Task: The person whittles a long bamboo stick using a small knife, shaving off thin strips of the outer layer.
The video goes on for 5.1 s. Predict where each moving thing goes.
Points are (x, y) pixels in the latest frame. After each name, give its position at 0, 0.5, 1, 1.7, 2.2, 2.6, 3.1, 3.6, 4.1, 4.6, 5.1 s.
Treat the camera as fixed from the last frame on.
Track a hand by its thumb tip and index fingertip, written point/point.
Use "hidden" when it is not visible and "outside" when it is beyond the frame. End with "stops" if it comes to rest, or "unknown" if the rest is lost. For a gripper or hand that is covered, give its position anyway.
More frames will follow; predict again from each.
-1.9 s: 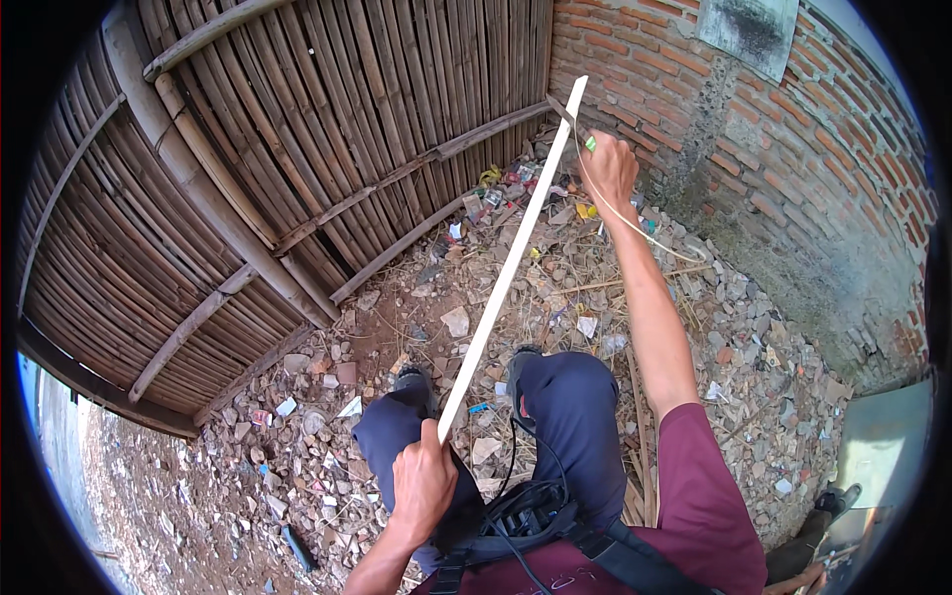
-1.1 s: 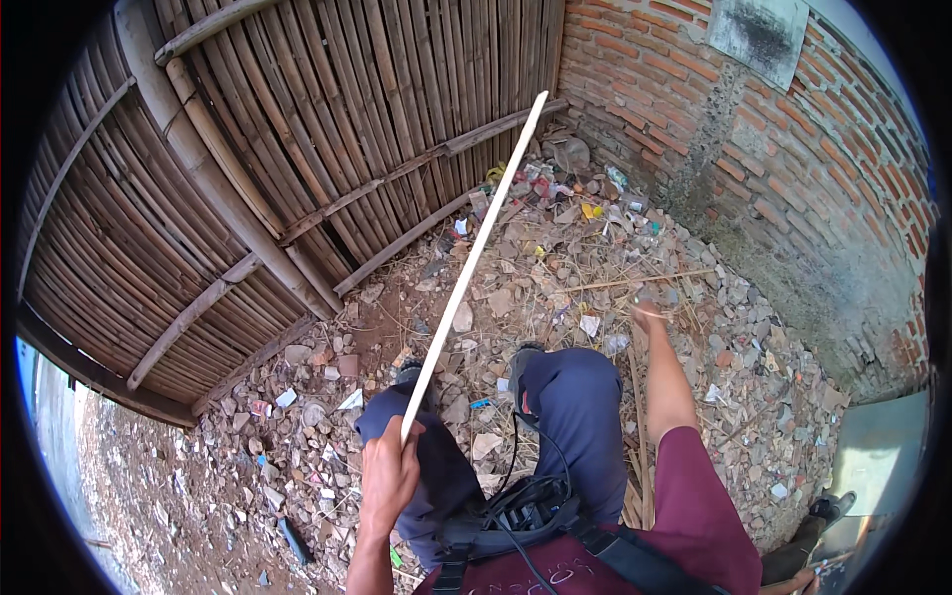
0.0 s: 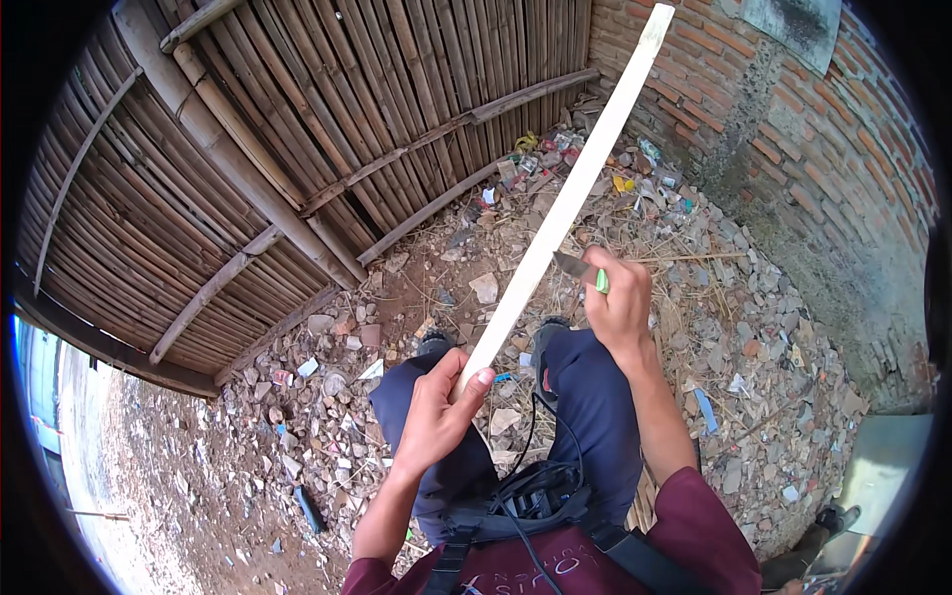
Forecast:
long flat bamboo stick: (547, 241) (544, 236) (547, 229) (579, 242) (557, 214) (557, 224) (564, 216) (574, 255) (519, 265) (520, 254) (498, 290)
small green-handled knife: (591, 275) (533, 317) (535, 320) (621, 195) (589, 247) (554, 288) (569, 262) (633, 176) (684, 150) (594, 213) (595, 221)
left hand: (489, 370)/(477, 387) (496, 368)/(478, 374) (507, 365)/(491, 375) (517, 395)/(499, 403) (499, 383)/(481, 396) (504, 385)/(484, 400) (506, 398)/(481, 410) (495, 427)/(472, 437) (448, 442)/(431, 460) (456, 409)/(440, 420) (480, 374)/(450, 355)
right hand: (596, 269)/(588, 265) (544, 310)/(539, 297) (541, 307)/(543, 294) (615, 204)/(610, 199) (593, 240)/(585, 237) (555, 275)/(558, 274) (572, 249)/(573, 246) (622, 173)/(613, 185) (666, 160)/(660, 174) (554, 218)/(529, 210) (539, 230)/(522, 223)

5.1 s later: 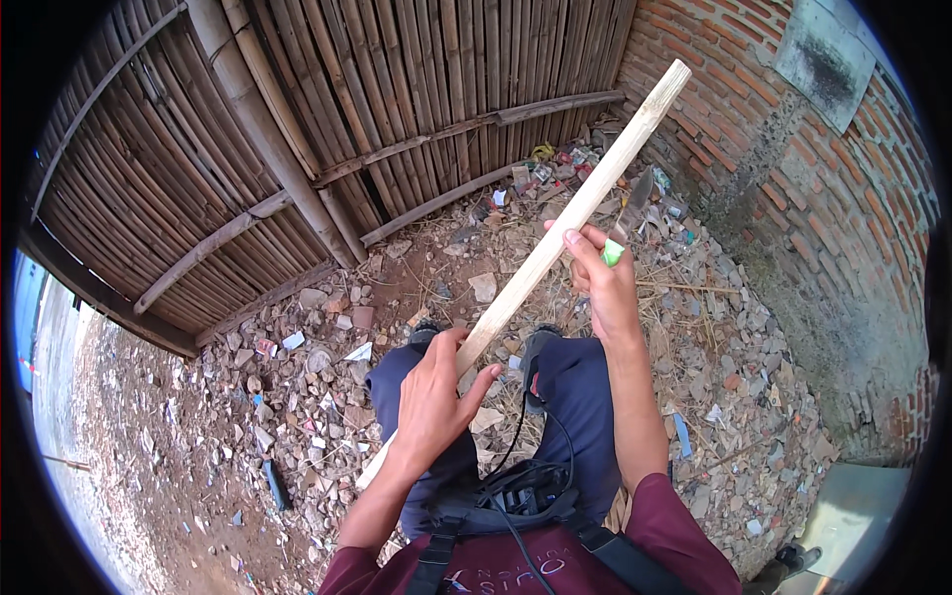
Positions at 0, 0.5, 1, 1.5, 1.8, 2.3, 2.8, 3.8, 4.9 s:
long flat bamboo stick: (521, 286) (509, 269) (528, 253) (551, 245) (553, 249) (533, 236) (552, 239) (506, 289) (512, 273)
small green-handled knife: (620, 235) (533, 311) (519, 318) (561, 283) (595, 230) (567, 228) (592, 202) (655, 223) (584, 228)
left hand: (490, 365)/(462, 343) (494, 346)/(474, 349) (497, 351)/(481, 339) (513, 362)/(490, 355) (498, 385)/(483, 376) (482, 373)/(468, 369) (495, 389)/(476, 384) (459, 419)/(441, 418) (494, 284)/(519, 317)
right hand: (569, 235)/(551, 226) (542, 305)/(538, 300) (526, 311)/(523, 297) (565, 263)/(561, 276) (591, 219)/(589, 223) (571, 217)/(566, 217) (599, 189)/(592, 202) (657, 240)/(652, 247) (558, 225)/(550, 226)

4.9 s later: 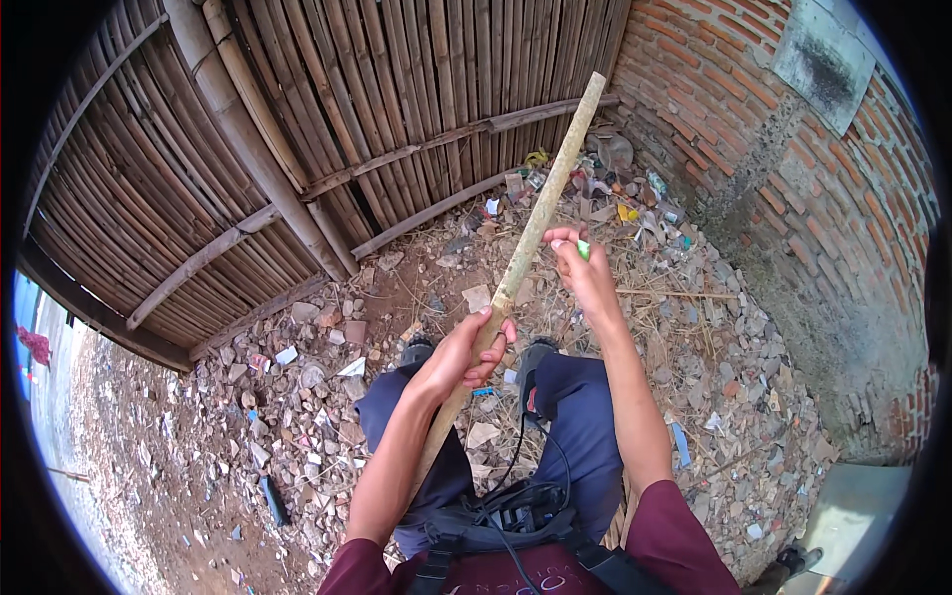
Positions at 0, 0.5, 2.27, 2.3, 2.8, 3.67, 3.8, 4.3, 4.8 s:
long flat bamboo stick: (506, 295) (497, 267) (522, 259) (523, 258) (536, 276) (537, 305) (564, 352) (467, 320) (484, 307)
small green-handled knife: (582, 245) (523, 275) (551, 237) (552, 236) (581, 214) (609, 197) (670, 180) (671, 261) (665, 333)
left hand: (487, 307)/(513, 341) (490, 309)/(489, 321) (492, 322)/(479, 328) (495, 329)/(482, 334) (491, 375)/(478, 377) (470, 435)/(458, 438) (461, 464)/(451, 463) (430, 396)/(445, 419) (440, 343)/(463, 398)
right hand: (554, 243)/(546, 244) (528, 279)/(519, 273) (541, 258)/(530, 245) (549, 252)/(539, 239) (588, 220)/(577, 225) (622, 203)/(612, 211) (655, 189)/(652, 197) (632, 346)/(627, 351) (650, 328)/(637, 330)

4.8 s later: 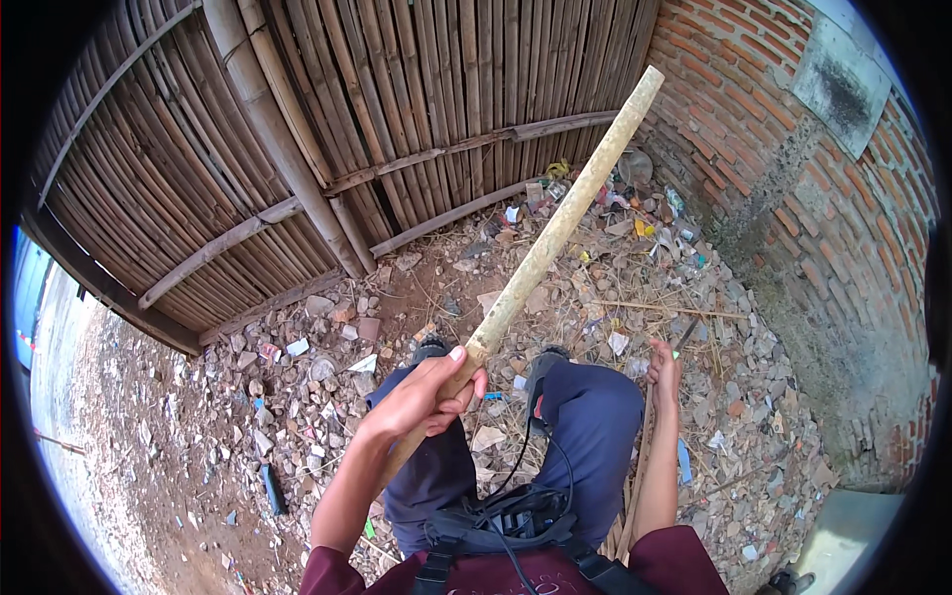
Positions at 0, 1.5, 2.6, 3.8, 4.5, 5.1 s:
long flat bamboo stick: (506, 309) (529, 301) (563, 274) (571, 284) (572, 282) (572, 316)
small green-handled knife: (677, 348) (536, 326) (573, 295) (563, 325) (591, 283) (660, 207)
left hand: (461, 341)/(479, 397) (518, 346)/(506, 341) (517, 362)/(507, 349) (526, 378)/(497, 375) (528, 386)/(491, 391) (511, 431)/(477, 433)
right hand: (662, 343)/(650, 344) (554, 327)/(543, 314) (579, 289)/(576, 286) (565, 315)/(565, 315) (591, 273)/(588, 277) (652, 206)/(644, 214)

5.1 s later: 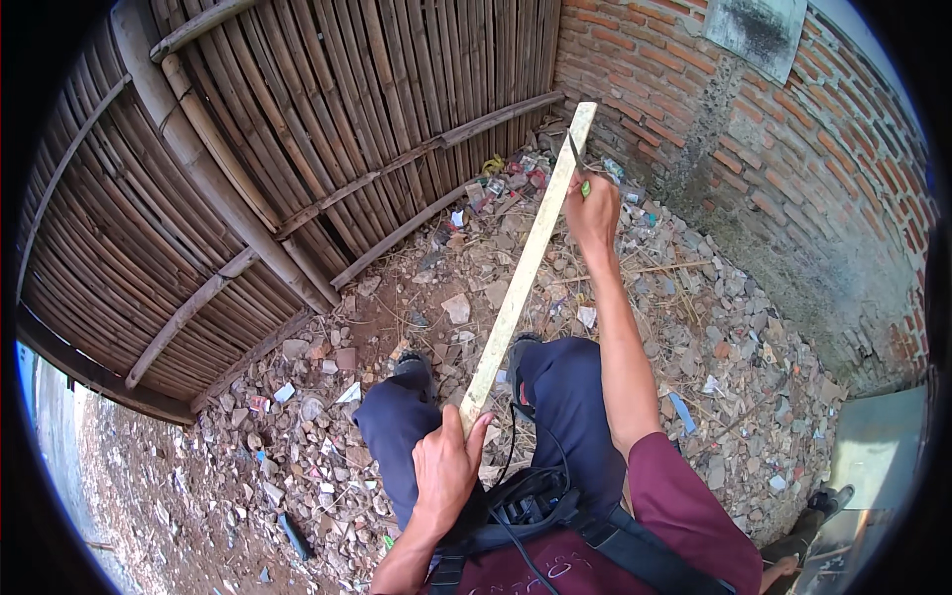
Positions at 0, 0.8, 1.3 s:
long flat bamboo stick: (518, 295) (411, 329) (408, 336)
small green-handled knife: (582, 176) (608, 262) (569, 279)
left hand: (488, 415)/(457, 424) (403, 377)/(375, 384) (411, 348)/(387, 336)
right hand: (573, 177)/(569, 185) (593, 274)/(581, 273) (560, 287)/(547, 255)

